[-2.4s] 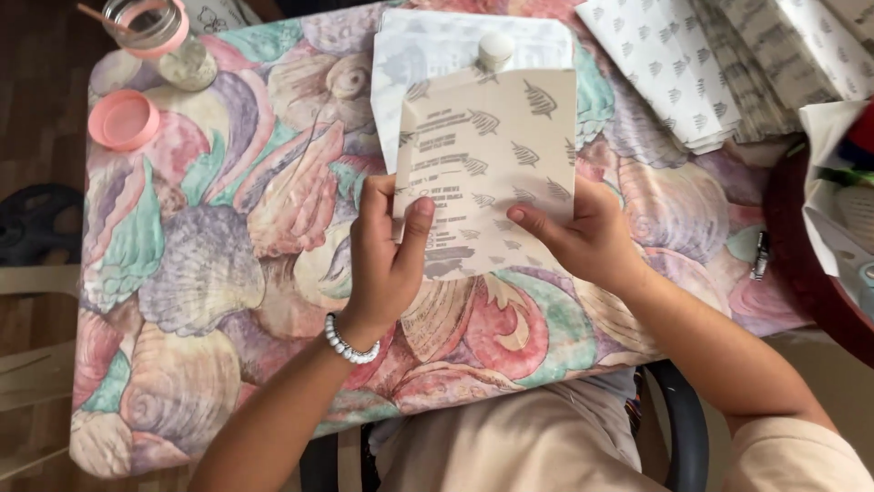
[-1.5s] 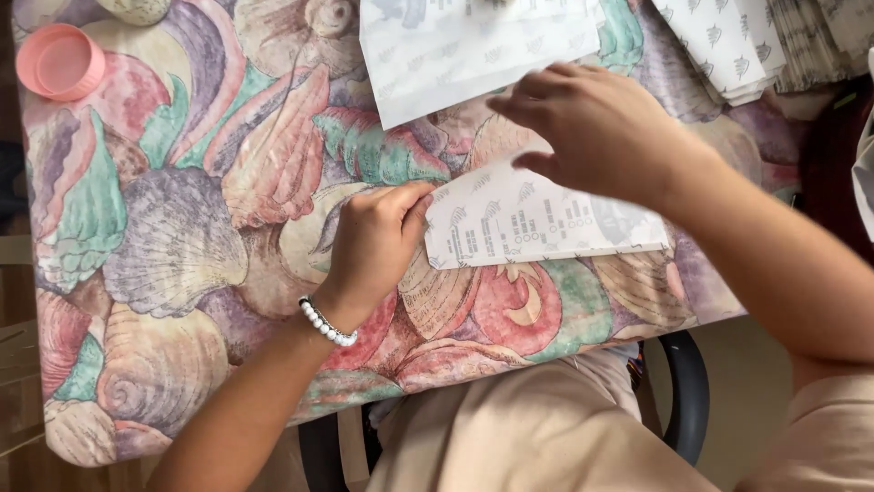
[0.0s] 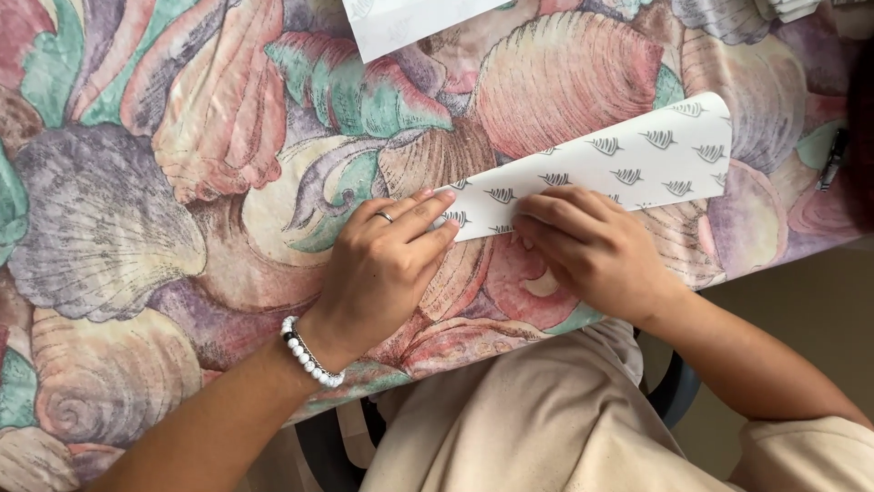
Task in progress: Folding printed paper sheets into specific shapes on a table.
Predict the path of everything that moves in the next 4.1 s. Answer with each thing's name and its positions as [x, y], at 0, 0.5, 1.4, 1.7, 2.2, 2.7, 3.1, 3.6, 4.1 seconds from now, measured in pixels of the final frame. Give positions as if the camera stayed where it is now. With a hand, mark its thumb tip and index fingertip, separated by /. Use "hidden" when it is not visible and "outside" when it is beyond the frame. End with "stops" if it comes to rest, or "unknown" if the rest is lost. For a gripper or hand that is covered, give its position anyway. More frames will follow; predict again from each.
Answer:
leaf-printed paper sheet: [580, 171] [579, 173] [590, 179] [586, 178] [590, 176] [598, 169] [592, 170] stops
left hand: [454, 239]/[458, 228] [446, 239]/[461, 226] [453, 237]/[462, 221] [426, 244]/[479, 213] [450, 244]/[483, 212] [447, 243]/[490, 200] [447, 242]/[496, 210] [443, 246]/[493, 198] [436, 243]/[498, 204]
right hand: [529, 230]/[520, 225] [576, 227]/[563, 213] [629, 217]/[615, 206] [632, 221]/[637, 210] [638, 218]/[637, 205] [564, 238]/[563, 226] [599, 222]/[582, 211] [623, 213]/[609, 204] [628, 216]/[626, 205]

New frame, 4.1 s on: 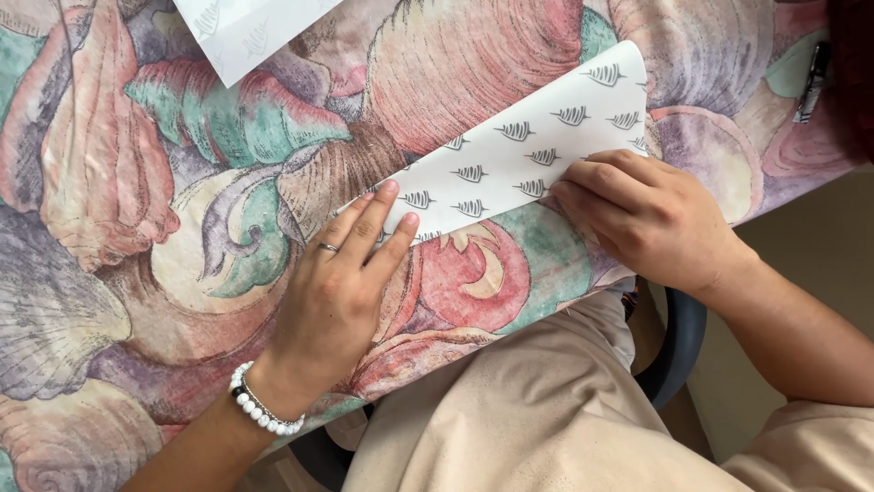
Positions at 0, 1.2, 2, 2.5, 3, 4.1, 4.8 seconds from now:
leaf-printed paper sheet: [508, 153] [488, 159] [496, 146] [493, 147] [492, 145] [498, 147] [479, 150]
left hand: [357, 263]/[414, 211] [358, 269]/[410, 221] [394, 259]/[451, 226] [382, 260]/[462, 216] [393, 255]/[469, 223] [395, 250]/[477, 217] [416, 235]/[486, 203]
right hand: [561, 199]/[559, 187] [471, 163]/[445, 136] [557, 202]/[565, 187] [579, 199]/[581, 183] [570, 204]/[568, 189] [609, 53]/[601, 52] [530, 184]/[504, 117]

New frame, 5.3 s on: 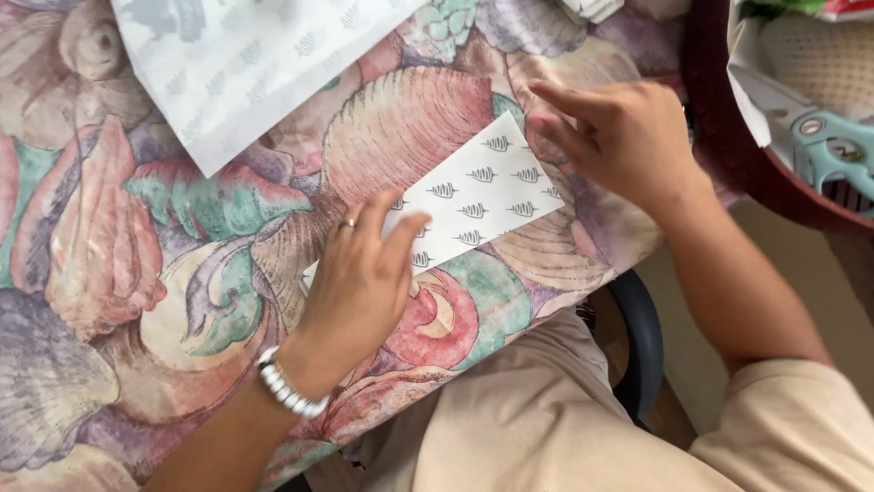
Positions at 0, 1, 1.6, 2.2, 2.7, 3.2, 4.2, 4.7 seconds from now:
leaf-printed paper sheet: [451, 208] [520, 177] outside stops
leaf-printed paper sheet: [246, 68] [246, 68] [246, 68] [229, 18] [214, 30] [211, 28] [211, 89] [5, 193]
left hand: [406, 260]/[423, 219] [522, 162]/[510, 137] [85, 42]/outside [239, 113]/[221, 84] [235, 89]/[123, 23] [232, 97]/[221, 98] [108, 83]/[110, 94] outside
right hand: [537, 118]/[536, 91] [586, 178]/[659, 93] unknown

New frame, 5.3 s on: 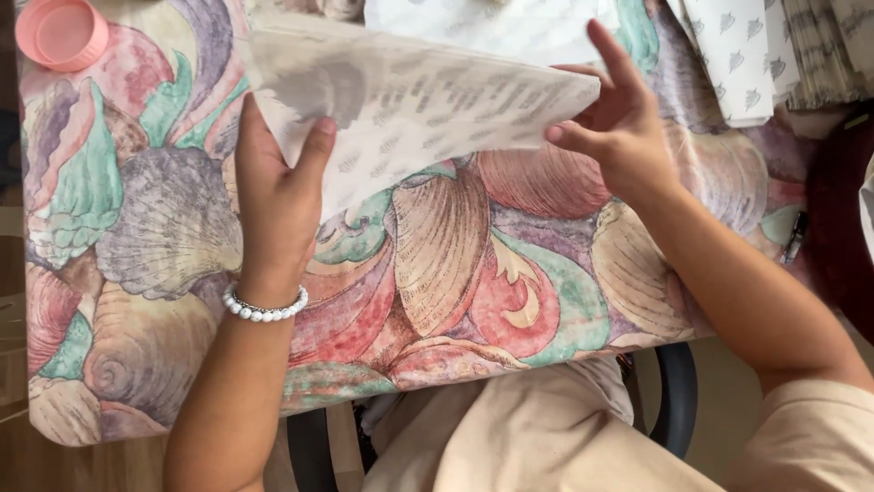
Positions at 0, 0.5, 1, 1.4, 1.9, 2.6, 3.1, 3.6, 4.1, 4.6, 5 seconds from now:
leaf-printed paper sheet: [410, 109] [433, 95] [426, 110] [425, 109] [430, 107] [427, 103] [419, 113] [418, 125] [495, 274] [484, 261] [483, 262]
left hand: [327, 113]/[288, 66] [310, 107]/[309, 104] [309, 121]/[305, 134] [315, 125]/[292, 96] [320, 135]/[278, 105] [314, 136]/[272, 111] [315, 137]/[275, 107] [321, 146]/[324, 145] [370, 232]/[340, 178] [385, 187]/[390, 188] [388, 183]/[391, 184]
right hand: [549, 135]/[590, 18] [548, 128]/[576, 50] [550, 133]/[586, 47] [542, 136]/[585, 47] [532, 146]/[563, 63] [528, 148]/[541, 116] [492, 83]/[499, 52] [486, 58]/[484, 70] [487, 182]/[484, 186] [478, 179]/[484, 179] [486, 181]/[492, 188]

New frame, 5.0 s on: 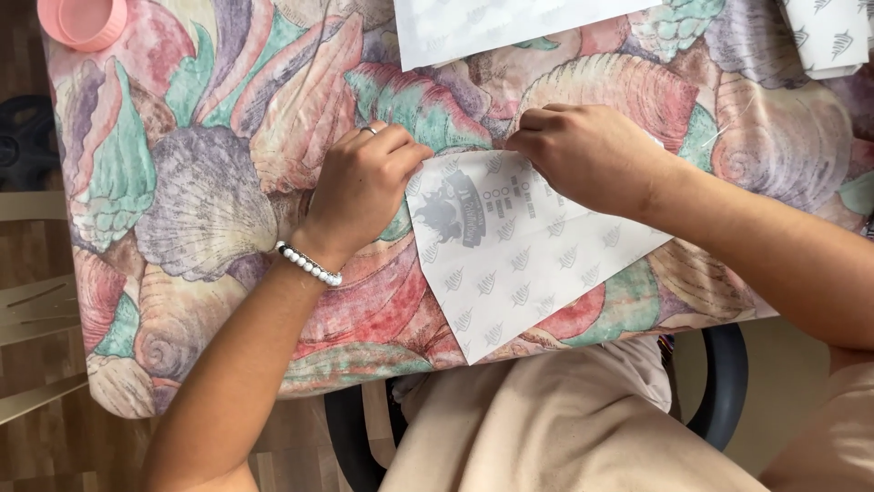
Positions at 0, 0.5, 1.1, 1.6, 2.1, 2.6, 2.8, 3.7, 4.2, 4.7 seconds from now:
left hand: [422, 156]/[425, 156] [425, 168]/[432, 168] [434, 172]/[435, 171] [402, 182]/[428, 166] [443, 201]/[473, 157] [439, 205]/[472, 158] [442, 206]/[483, 154] [442, 206]/[496, 158] [493, 196]/[500, 164] [499, 195]/[522, 150]
right hand: [528, 150]/[534, 158] [523, 162]/[504, 162] [518, 168]/[501, 167] [526, 169]/[495, 166] [588, 153]/[544, 153] [629, 156]/[580, 147] [623, 159]/[562, 145] [601, 170]/[529, 155] [609, 158]/[608, 156] [629, 162]/[582, 148]

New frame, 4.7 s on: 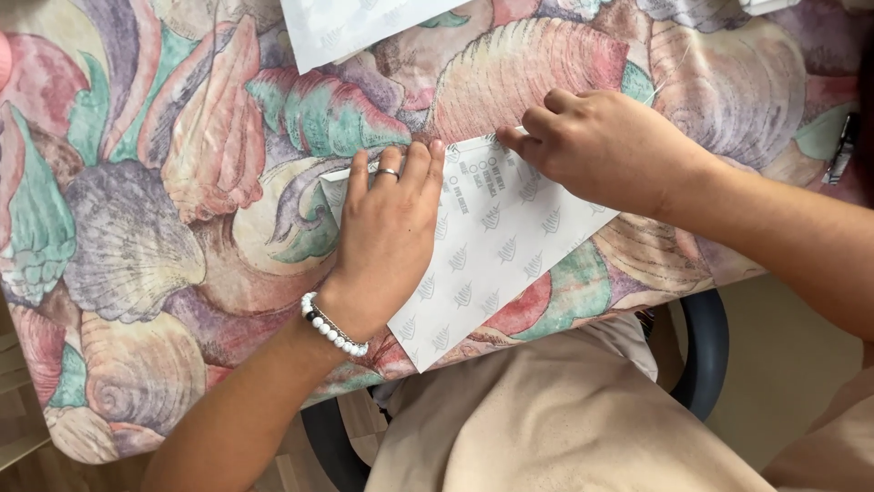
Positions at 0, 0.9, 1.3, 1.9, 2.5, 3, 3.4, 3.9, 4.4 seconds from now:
leaf-printed paper sheet: [475, 232] [481, 229] [461, 233] [464, 230] [466, 230] [491, 236] [526, 206] [482, 172] [548, 196]
left hand: [419, 194]/[437, 142] [424, 201]/[455, 146] [366, 208]/[375, 157] [401, 217]/[405, 157] [402, 209]/[405, 158] [508, 166]/[499, 121] [520, 134]/[494, 128] [377, 179]/[389, 176] [395, 190]/[397, 167]
right hand: [556, 138]/[506, 128] [566, 155]/[536, 124] [510, 174]/[477, 128] [612, 144]/[584, 120] [579, 145]/[549, 135] [685, 128]/[645, 113] [695, 93]/outside [535, 144]/[590, 138] [522, 163]/[463, 126]

